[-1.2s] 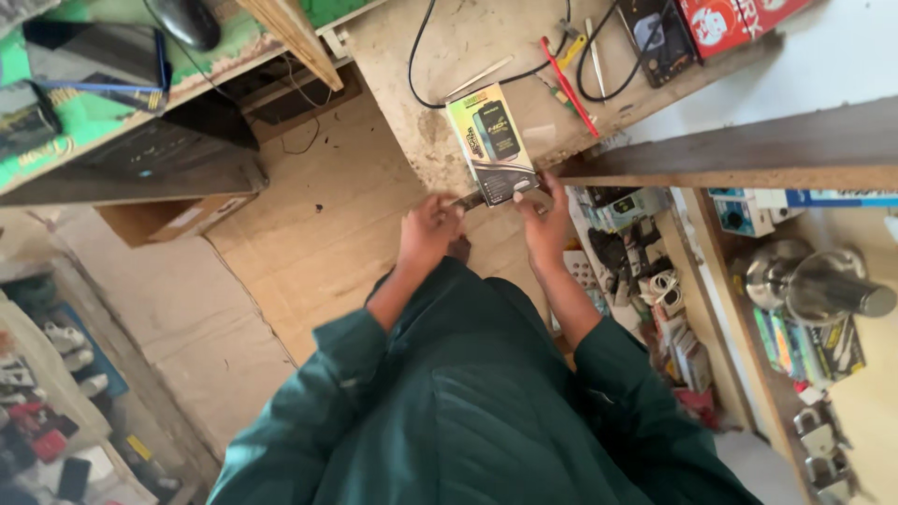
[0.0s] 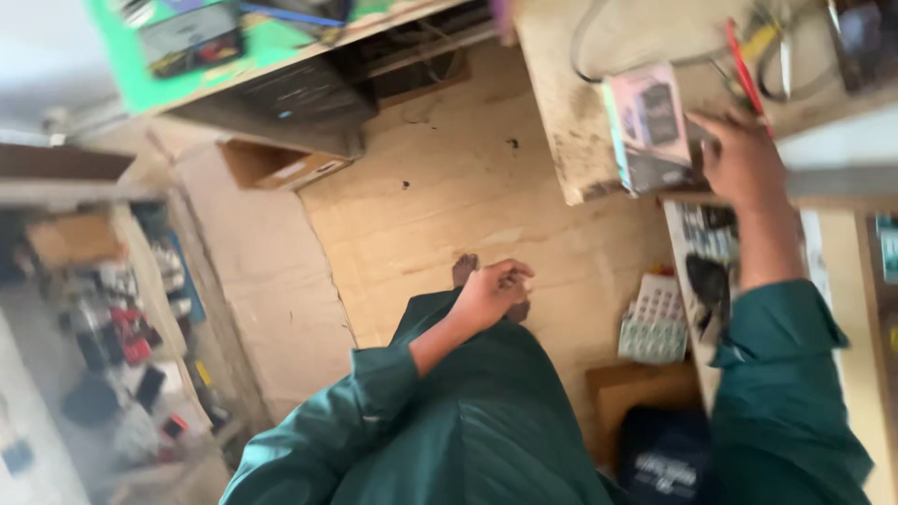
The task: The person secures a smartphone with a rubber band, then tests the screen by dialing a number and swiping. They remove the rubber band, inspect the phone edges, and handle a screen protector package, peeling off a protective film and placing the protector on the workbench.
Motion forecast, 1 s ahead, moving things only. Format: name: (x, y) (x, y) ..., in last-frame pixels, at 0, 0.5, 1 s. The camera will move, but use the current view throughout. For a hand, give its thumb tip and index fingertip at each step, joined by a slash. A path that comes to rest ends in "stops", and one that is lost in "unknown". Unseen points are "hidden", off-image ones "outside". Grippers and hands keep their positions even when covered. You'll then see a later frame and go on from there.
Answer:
small thin pale strip: (523, 283) (375, 312) (121, 376)
left hand: (523, 284)/(529, 276) (377, 315)/(377, 304) (107, 371)/(92, 373)
right hand: (702, 145)/(698, 110) (550, 155)/(572, 116) (304, 261)/(290, 227)

